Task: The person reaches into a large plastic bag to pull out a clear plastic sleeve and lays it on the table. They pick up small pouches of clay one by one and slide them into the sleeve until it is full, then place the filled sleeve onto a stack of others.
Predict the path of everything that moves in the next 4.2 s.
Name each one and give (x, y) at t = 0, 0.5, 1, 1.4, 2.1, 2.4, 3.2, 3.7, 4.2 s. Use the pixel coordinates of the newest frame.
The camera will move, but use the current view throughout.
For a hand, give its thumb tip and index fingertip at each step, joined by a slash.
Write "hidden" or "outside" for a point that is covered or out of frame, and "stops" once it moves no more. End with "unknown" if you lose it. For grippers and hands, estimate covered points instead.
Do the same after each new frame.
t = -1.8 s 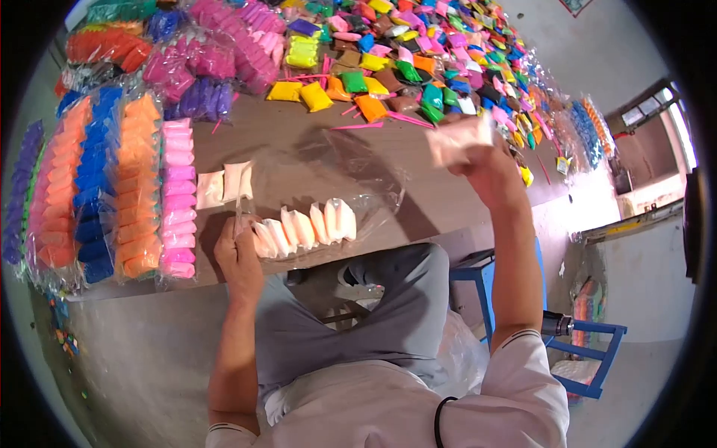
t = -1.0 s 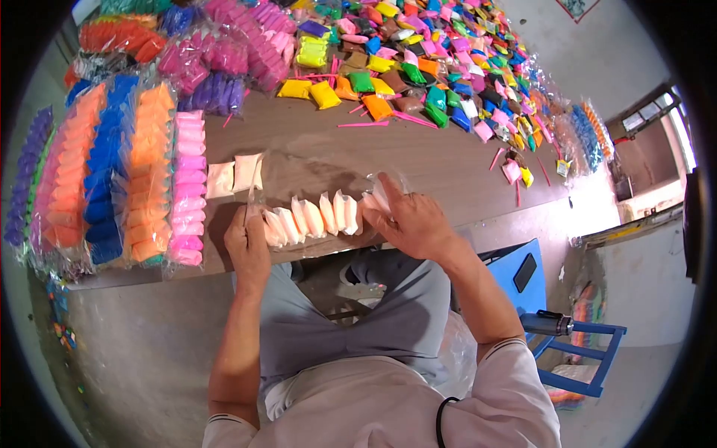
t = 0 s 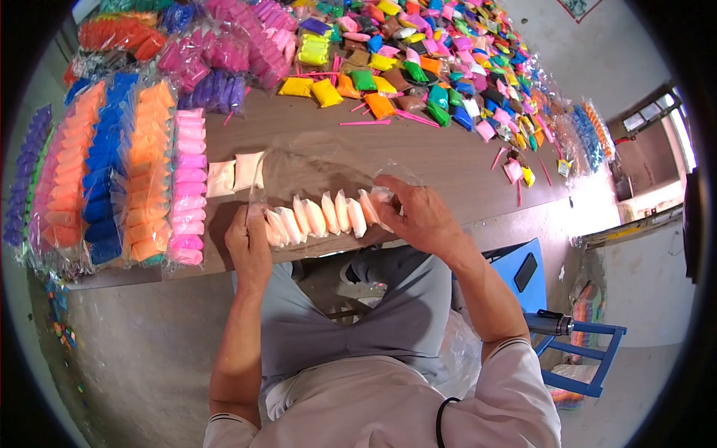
clear plastic sleeve of peach clay pouches: (320, 213) (321, 213) (319, 216) (315, 216) (303, 222) (304, 220) (315, 217) (325, 215) (327, 212)
peach clay pouch: (250, 170) (250, 170) (250, 170) (250, 170) (239, 175) (226, 171) (336, 36) (462, 213) (454, 204)
peach clay pouch: (222, 178) (222, 178) (222, 178) (222, 178) (222, 178) (219, 179) (327, 41) (458, 218) (451, 209)
right hand: (382, 204)/(385, 194) (388, 217)/(384, 202) (384, 211)/(379, 194) (395, 217)/(390, 200) (249, 188)/(239, 161) (235, 191)/(220, 151) (345, 38)/(322, 42) (492, 216)/(438, 183) (458, 201)/(440, 181)

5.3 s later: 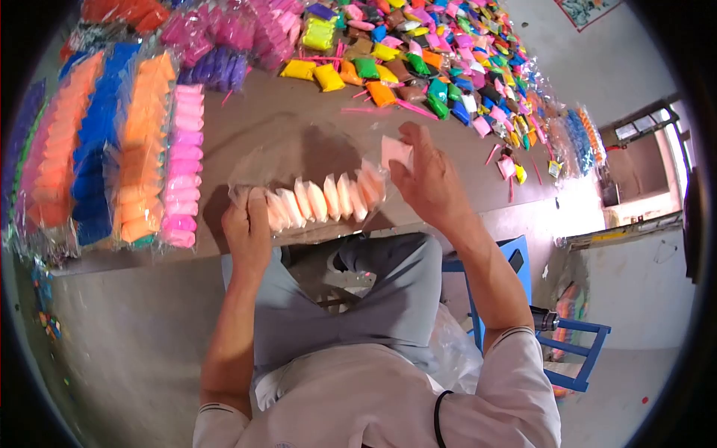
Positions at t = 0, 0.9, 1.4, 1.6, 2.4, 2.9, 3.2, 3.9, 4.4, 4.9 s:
clear plastic sleeve of peach clay pouches: (316, 199) (317, 200) (329, 196) (329, 197) (332, 196) (331, 196) (331, 197) (320, 200) stops
peach clay pouch: (398, 153) (383, 180) (394, 176) (395, 178) (398, 179) (400, 179) (398, 178) (375, 185) hidden hidden
peach clay pouch: (394, 156) (434, 164) (455, 170) (455, 170) (453, 184) (445, 181) (447, 206) (381, 180) (386, 179) (385, 188)
right hand: (394, 163)/(399, 137) (388, 176)/(393, 164) (427, 148)/(434, 143) (452, 146)/(465, 153) (444, 196)/(460, 185) (436, 191)/(447, 180) (441, 216)/(445, 197) (384, 184)/(373, 164) (381, 182)/(373, 162) (374, 188)/(376, 171)

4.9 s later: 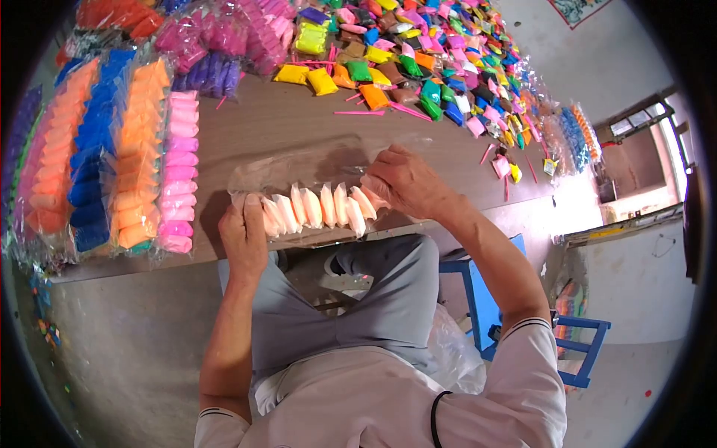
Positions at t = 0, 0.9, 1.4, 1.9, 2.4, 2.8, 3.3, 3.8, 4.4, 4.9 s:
clear plastic sleeve of peach clay pouches: (318, 205) (318, 203) (323, 202) (322, 204) (328, 188) (328, 181) (326, 186) (318, 192) (322, 199) (325, 199)
peach clay pouch: (379, 190) (391, 186) (397, 184) hidden hidden hidden hidden hidden hidden hidden
left hand: (250, 197)/(263, 201) (252, 195)/(263, 201) (252, 195)/(264, 200) (249, 191)/(259, 198) (256, 156)/(256, 172) (245, 154)/(246, 164) (252, 163)/(250, 169) stops
right hand: (368, 190)/(369, 174) (363, 225)/(358, 189) (406, 193)/(393, 151) (365, 236)/(357, 185) (348, 178)/(361, 179) (367, 197)/(352, 167) (353, 215)/(330, 150) (323, 209)/(288, 155) (281, 197)/(262, 178) (267, 196)/(261, 185)

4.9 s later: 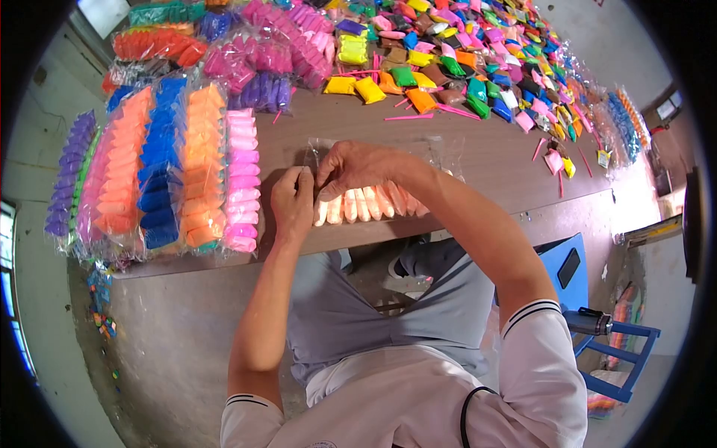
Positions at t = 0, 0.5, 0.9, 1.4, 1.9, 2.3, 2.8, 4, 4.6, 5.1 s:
clear plastic sleeve of peach clay pouches: (379, 202) (384, 199) (384, 208) (384, 206) (391, 205) (390, 207) (397, 207) (391, 210) (388, 213) (382, 218)
right hand: (324, 200)/(319, 191) (361, 157)/(358, 155) (371, 196)/(365, 187) (367, 197)/(359, 187) (381, 189)/(383, 183) (413, 167)/(409, 158) (458, 219)/(448, 188) (424, 218)/(416, 172) (395, 207)/(391, 184) (355, 219)/(347, 193)

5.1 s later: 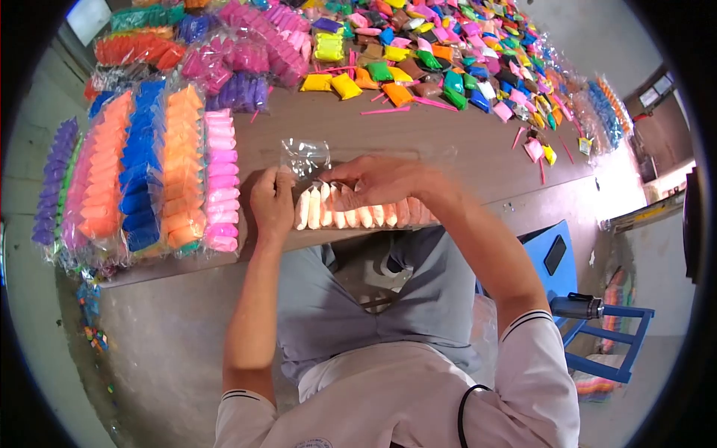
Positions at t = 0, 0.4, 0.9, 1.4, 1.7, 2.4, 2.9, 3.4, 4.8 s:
clear plastic sleeve of peach clay pouches: (362, 211) (356, 195) (352, 188) (385, 186) (380, 188) (376, 184) (373, 189) (369, 191) (383, 183)
left hand: (285, 169)/(288, 175) (279, 167)/(284, 174) (264, 178)/(271, 184) (360, 172)/(346, 167) (359, 197)/(347, 186) (350, 186)/(340, 184) (350, 179)/(334, 192) (347, 179)/(332, 187) (349, 181)/(336, 186)
right hand: (334, 212)/(325, 187) (316, 187)/(315, 177) (322, 152)/(325, 158) (398, 169)/(397, 147) (413, 183)/(407, 167) (408, 156)/(409, 169) (395, 168)/(399, 159) (376, 177)/(373, 156) (414, 142)/(405, 136)

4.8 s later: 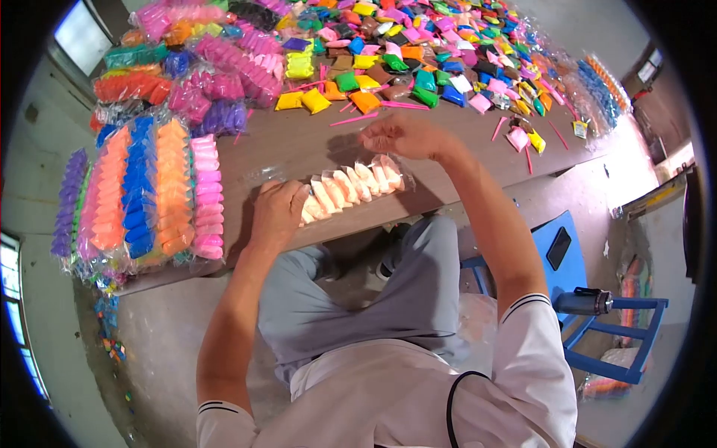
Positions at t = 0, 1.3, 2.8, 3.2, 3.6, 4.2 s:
clear plastic sleeve of peach clay pouches: (342, 188) (343, 193) (329, 203) stops
left hand: (307, 189)/(299, 195) (309, 189)/(301, 194) (291, 200)/(285, 193) (289, 191)/(285, 189) (291, 191)/(289, 189) (300, 206)/(292, 198)
right hand: (367, 146)/(363, 142) (350, 178)/(336, 151) (329, 182)/(325, 182) (326, 175)/(323, 174) (312, 206)/(310, 194) (312, 198)/(311, 194)

